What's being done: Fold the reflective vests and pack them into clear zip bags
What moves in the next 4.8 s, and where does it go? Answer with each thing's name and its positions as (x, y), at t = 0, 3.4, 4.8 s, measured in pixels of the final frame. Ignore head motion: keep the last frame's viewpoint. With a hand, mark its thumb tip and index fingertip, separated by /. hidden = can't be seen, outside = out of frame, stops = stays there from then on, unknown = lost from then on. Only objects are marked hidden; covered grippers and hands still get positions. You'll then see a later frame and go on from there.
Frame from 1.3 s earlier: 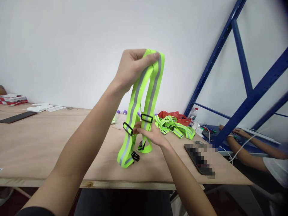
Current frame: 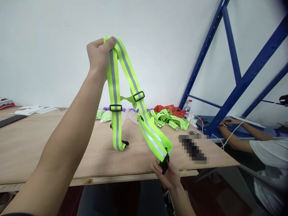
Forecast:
neon green reflective strap vest: (130, 99) (141, 130) (140, 129)
left hand: (114, 39)/(110, 51) (119, 137)/(117, 133) (153, 155)/(149, 153)
right hand: (170, 159)/(162, 160) (168, 169)/(164, 165) (154, 154)/(149, 152)

